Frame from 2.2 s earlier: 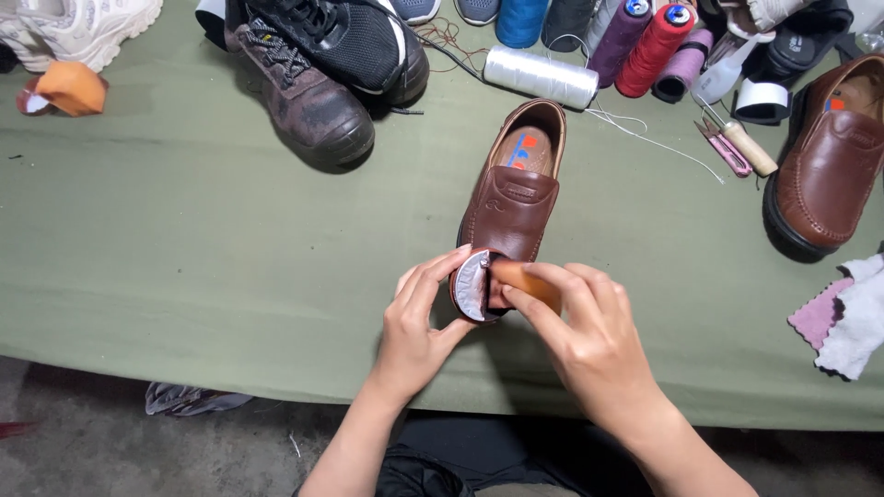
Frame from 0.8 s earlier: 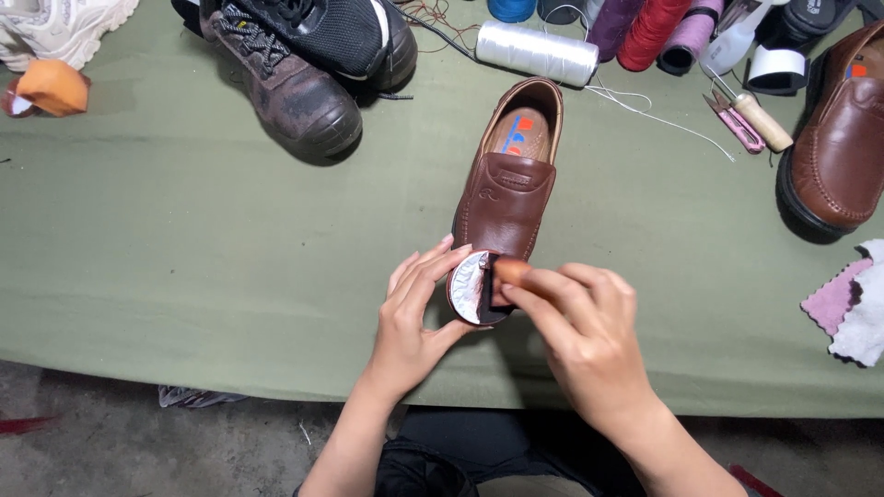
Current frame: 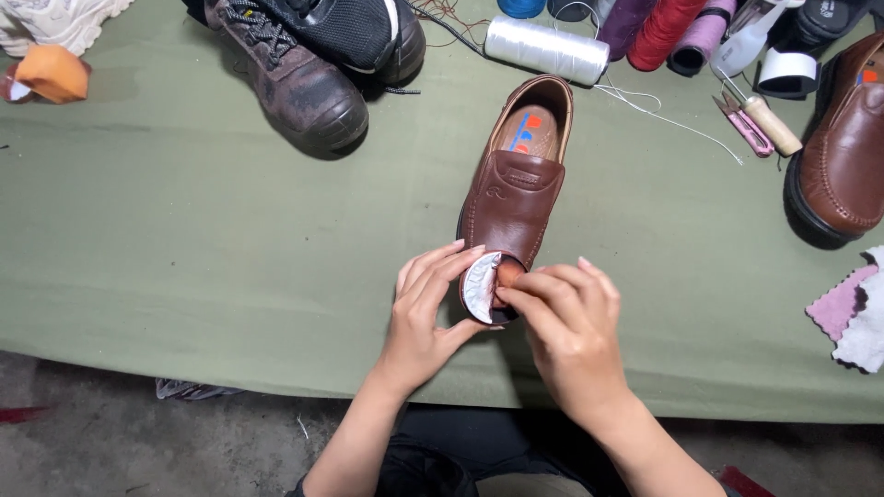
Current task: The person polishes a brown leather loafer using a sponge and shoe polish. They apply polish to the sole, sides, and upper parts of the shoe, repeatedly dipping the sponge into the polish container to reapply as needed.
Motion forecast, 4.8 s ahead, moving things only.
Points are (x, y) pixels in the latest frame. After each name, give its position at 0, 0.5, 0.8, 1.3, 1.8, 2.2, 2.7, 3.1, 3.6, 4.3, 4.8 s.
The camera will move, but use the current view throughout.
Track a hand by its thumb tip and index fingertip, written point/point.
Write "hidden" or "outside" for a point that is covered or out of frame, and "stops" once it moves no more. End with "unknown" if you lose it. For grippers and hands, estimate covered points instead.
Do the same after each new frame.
round shoe polish tin: (492, 287) (486, 292) (314, 205) (286, 204) stops
polish-stained orange sponge: (508, 279) (507, 287) (636, 268) (656, 266) (650, 261) (648, 260) (651, 262) (656, 264) (626, 273) stops
brown leather loafer: (517, 184) (517, 184) (517, 184) (517, 184) (522, 187) (526, 183) (554, 205) (547, 201) (547, 221) (541, 222) (525, 221)
left hand: (498, 314)/(479, 255) (492, 326)/(471, 259) (335, 237)/(291, 188) (378, 244)/(351, 197) (490, 240)/(488, 249) (471, 249)/(493, 244) (492, 296)/(523, 279) (481, 290)/(453, 243) (498, 298)/(473, 253) (502, 296)/(456, 243) (489, 273)/(454, 231)
right hand: (521, 302)/(505, 290) (528, 312)/(513, 294) (663, 284)/(638, 249) (676, 281)/(653, 249) (664, 284)/(648, 244) (664, 284)/(647, 241) (658, 288)/(649, 242) (681, 284)/(648, 250) (643, 290)/(645, 241) (643, 292)/(636, 250) (658, 290)/(633, 255)

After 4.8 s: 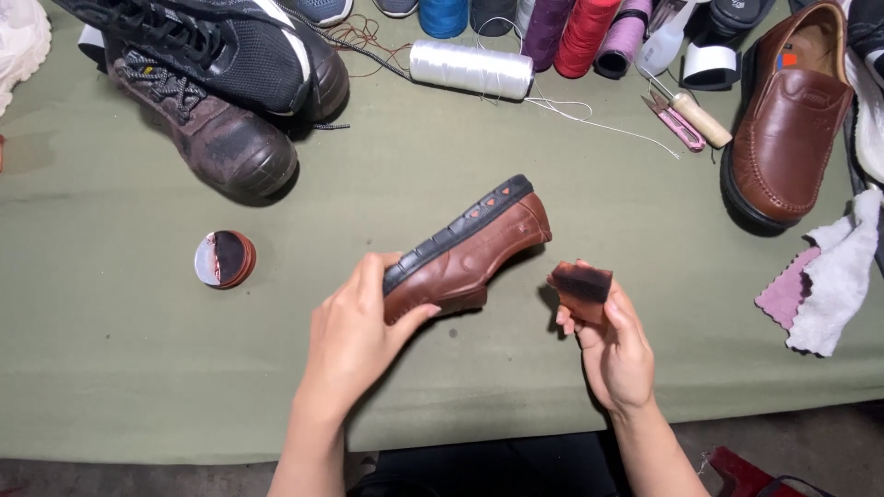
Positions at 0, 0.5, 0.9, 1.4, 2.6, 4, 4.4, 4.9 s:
polish-stained orange sponge: (581, 290) (570, 276) (603, 285) (587, 265) (553, 292) (516, 308) (519, 310) (502, 318)
brown leather loafer: (459, 255) (454, 260) (461, 281) stops
left hand: (435, 308)/(394, 269) (500, 309)/(421, 264) (473, 345)/(445, 259) (470, 348)/(448, 268) (468, 339)/(444, 264) (460, 344)/(445, 263) (462, 344)/(445, 263) (467, 338)/(443, 264)
right hand: (609, 301)/(582, 267) (597, 289)/(571, 265) (622, 294)/(603, 266) (630, 271)/(604, 250) (552, 300)/(560, 282) (500, 319)/(516, 298) (501, 316)/(519, 299) (495, 323)/(507, 302)

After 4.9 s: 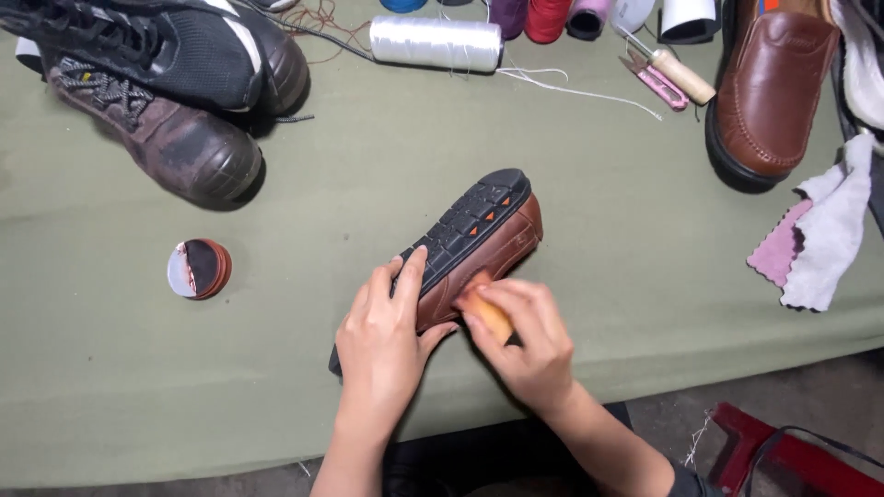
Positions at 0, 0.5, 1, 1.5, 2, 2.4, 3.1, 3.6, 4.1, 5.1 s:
polish-stained orange sponge: (482, 306) (528, 258) (505, 270) (483, 284) (482, 295) (456, 310) (472, 299) (459, 293) (466, 291) (515, 245)
left hand: (451, 328)/(419, 255) (449, 333)/(422, 258) (449, 332)/(421, 257) (442, 334)/(419, 252) stops
right hand: (475, 313)/(485, 291) (516, 256)/(527, 246) (497, 268)/(501, 261) (471, 286)/(475, 272) (472, 295)/(472, 285) (443, 322)/(444, 306) (473, 321)/(466, 300) (458, 321)/(445, 309) (470, 321)/(452, 309) (518, 270)/(506, 247)

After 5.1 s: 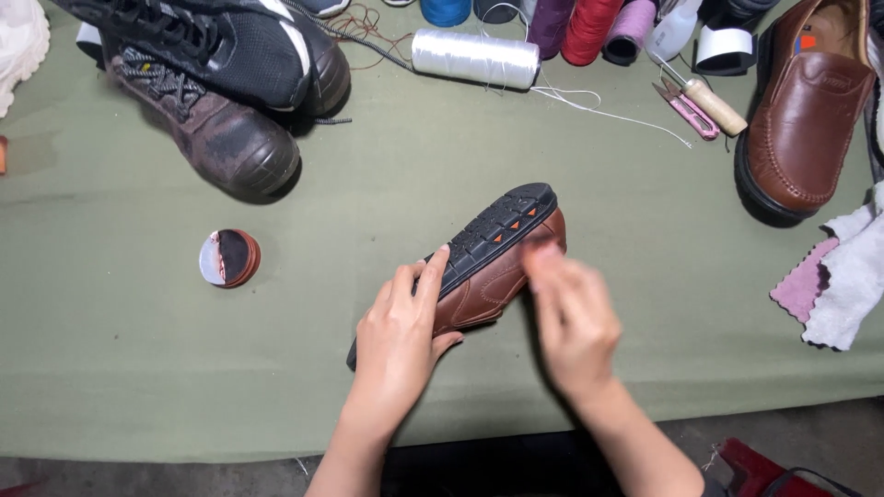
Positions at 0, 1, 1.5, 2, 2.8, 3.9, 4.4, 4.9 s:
polish-stained orange sponge: (541, 257) (469, 282) (450, 295) (450, 296) (467, 287) (556, 209) (541, 223) (466, 291)
left hand: (456, 341)/(440, 253) (438, 342)/(414, 270) (439, 342)/(415, 273) (437, 342)/(414, 269) (430, 350)/(421, 259) stops
right hand: (544, 282)/(533, 259) (488, 306)/(464, 285) (463, 325)/(443, 303) (456, 318)/(427, 315) (474, 320)/(465, 298) (564, 223)/(555, 207) (550, 246)/(535, 233) (473, 316)/(444, 306)

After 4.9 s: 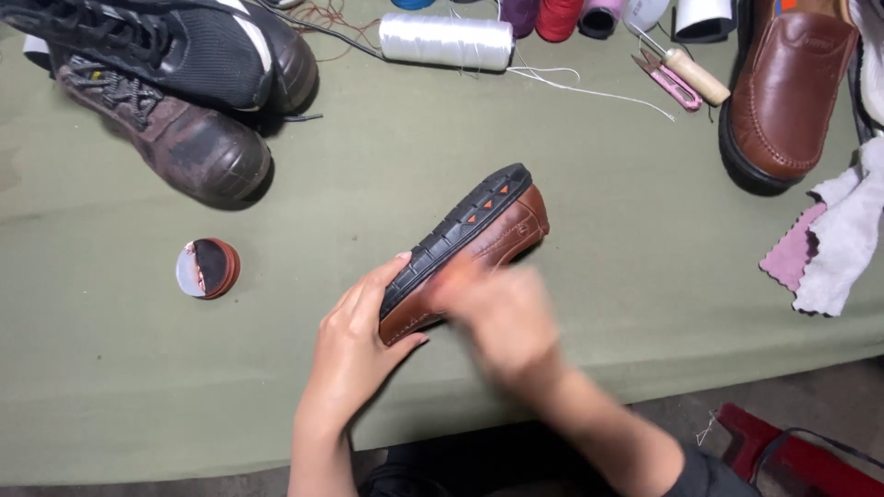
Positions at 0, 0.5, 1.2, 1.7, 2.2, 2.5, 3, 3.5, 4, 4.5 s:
polish-stained orange sponge: (450, 286) (436, 326) (593, 194) (543, 224) (572, 183) (539, 189) (539, 189) (532, 189) (535, 184) (619, 204)
left hand: (420, 340)/(403, 262) (413, 330)/(404, 260) (419, 340)/(402, 263) (421, 338)/(403, 256) (419, 339)/(401, 258) (421, 341)/(404, 261) (421, 341)/(405, 261) (421, 341)/(402, 259) (419, 340)/(403, 257) (420, 339)/(380, 259)
right hand: (458, 312)/(429, 303) (437, 357)/(413, 346) (614, 205)/(610, 193) (552, 238)/(539, 243) (593, 195)/(590, 176) (551, 205)/(542, 192) (551, 200)/(540, 193) (533, 207)/(528, 197) (547, 197)/(542, 189) (644, 206)/(637, 194)

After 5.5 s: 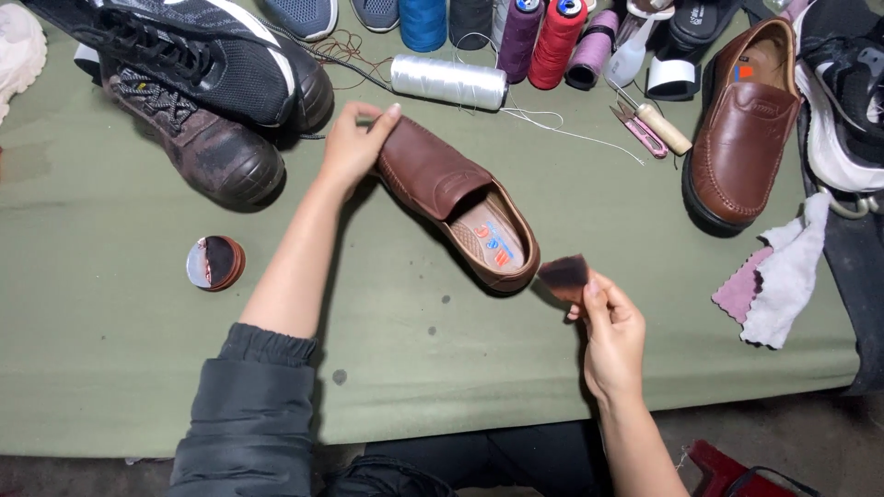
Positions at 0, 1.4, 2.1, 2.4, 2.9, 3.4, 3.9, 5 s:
polish-stained orange sponge: (565, 279) (550, 276) (499, 354) (498, 343) (489, 337) (468, 256) (535, 329) (457, 418)
brown leather loafer: (450, 197) (416, 207) (363, 266) (374, 261) (433, 269) (449, 255) (398, 258) (368, 283)
left hand: (396, 107)/(378, 113) (378, 201)/(422, 189) (331, 294)/(318, 262) (340, 297)/(331, 264) (418, 298)/(388, 251) (442, 291)/(424, 248) (380, 304)/(340, 259) (348, 319)/(322, 288)
right hand: (590, 280)/(579, 270) (574, 273)/(558, 269) (486, 364)/(496, 342) (491, 345)/(497, 340) (499, 350)/(495, 350) (463, 268)/(462, 271) (549, 348)/(545, 348) (442, 419)/(450, 421)

